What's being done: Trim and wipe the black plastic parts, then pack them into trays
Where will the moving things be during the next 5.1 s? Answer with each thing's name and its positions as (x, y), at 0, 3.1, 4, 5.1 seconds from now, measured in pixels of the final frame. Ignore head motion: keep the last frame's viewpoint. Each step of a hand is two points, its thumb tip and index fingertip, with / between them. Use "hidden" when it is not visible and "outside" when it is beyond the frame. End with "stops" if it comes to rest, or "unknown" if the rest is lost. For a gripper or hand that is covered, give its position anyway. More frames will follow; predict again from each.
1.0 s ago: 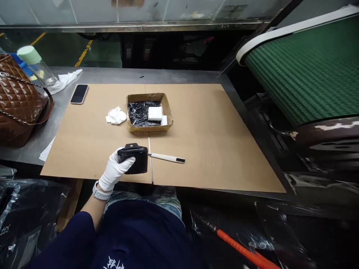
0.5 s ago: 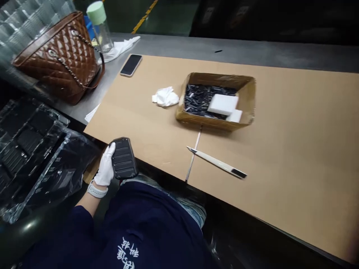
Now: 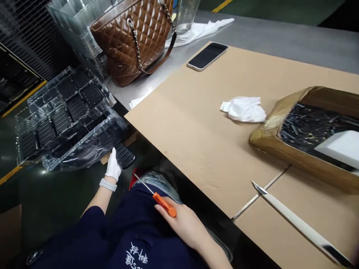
black ribbed plastic cover: hidden (357, 256) outside outside
right hand: (156, 201)/(155, 201) outside outside outside

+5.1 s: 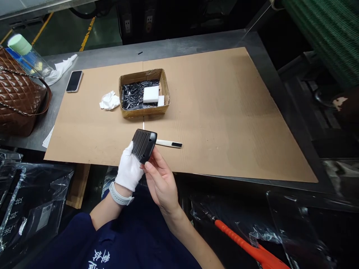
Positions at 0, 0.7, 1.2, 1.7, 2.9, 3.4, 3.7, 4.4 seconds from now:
black ribbed plastic cover: (144, 145) (142, 148) (143, 150) (139, 150) (133, 146) (133, 147) (134, 148) (136, 149)
left hand: (137, 140)/(147, 141) (149, 154)/(147, 149) (154, 153)/(149, 152) unknown
right hand: (146, 162)/(150, 146) (144, 163)/(148, 154) (149, 162)/(151, 161) (150, 162)/(150, 165) (137, 159)/(138, 163) (139, 161)/(140, 166) (139, 163)/(140, 167) (143, 164)/(140, 165)

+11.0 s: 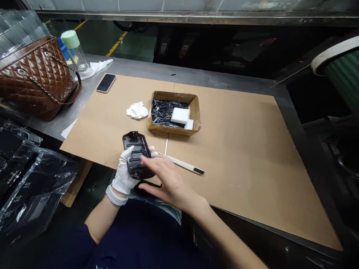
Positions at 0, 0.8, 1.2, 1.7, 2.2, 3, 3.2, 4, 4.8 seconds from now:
black ribbed plastic cover: (137, 155) (143, 156) (142, 158) (131, 146) (132, 164) (144, 173) (145, 173) (146, 171) (148, 169)
white utility knife: (183, 164) (183, 164) (183, 164) (183, 164) (179, 162) (155, 167) (155, 168) (150, 166) (153, 165)
right hand: (142, 184)/(143, 156) (141, 171)/(157, 145) (154, 168)/(164, 150) (157, 173)/(152, 169) (175, 160)/(177, 160) (152, 169)/(145, 153) (151, 169)/(145, 155) (149, 167)/(141, 149) (152, 165)/(143, 150)

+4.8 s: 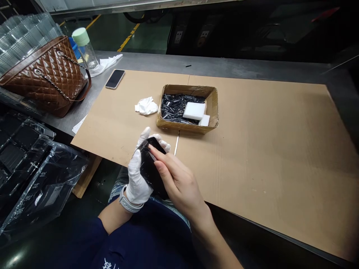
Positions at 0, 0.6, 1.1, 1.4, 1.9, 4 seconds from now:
black ribbed plastic cover: (153, 166) (150, 161) (145, 159) (123, 147) (143, 143) hidden
white utility knife: (156, 161) (174, 160) (192, 152) (203, 157) (198, 159) (198, 159)
large white sponge block: (194, 111) (194, 111) (194, 111) (194, 111) (192, 108) (178, 111)
crumpled white cloth: (146, 106) (146, 106) (146, 106) (146, 106) (146, 106) (125, 149)
left hand: (139, 146)/(147, 131) (143, 151)/(143, 133) (120, 135)/(136, 127) (117, 125)/(127, 129) (145, 145)/(143, 147) (129, 137)/(130, 136)
right hand: (157, 162)/(149, 146) (155, 149)/(153, 156) (177, 144)/(176, 149) (194, 142)/(192, 147) (188, 115)/(193, 106) (121, 125)/(117, 117)

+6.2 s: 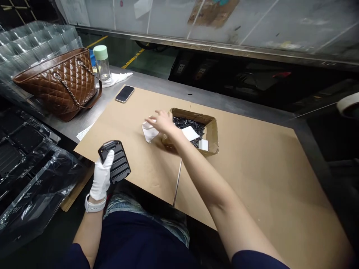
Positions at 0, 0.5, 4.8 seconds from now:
black ribbed plastic cover: (116, 161) (146, 165) (143, 147)
large white sponge block: (190, 134) (194, 128) (167, 153)
crumpled white cloth: (150, 132) (155, 126) (155, 126)
left hand: (116, 154)/(116, 148) (150, 168)/(150, 165) (139, 148)/(153, 145)
right hand: (148, 115)/(150, 117) (180, 134)/(188, 124) (153, 160)/(160, 155)

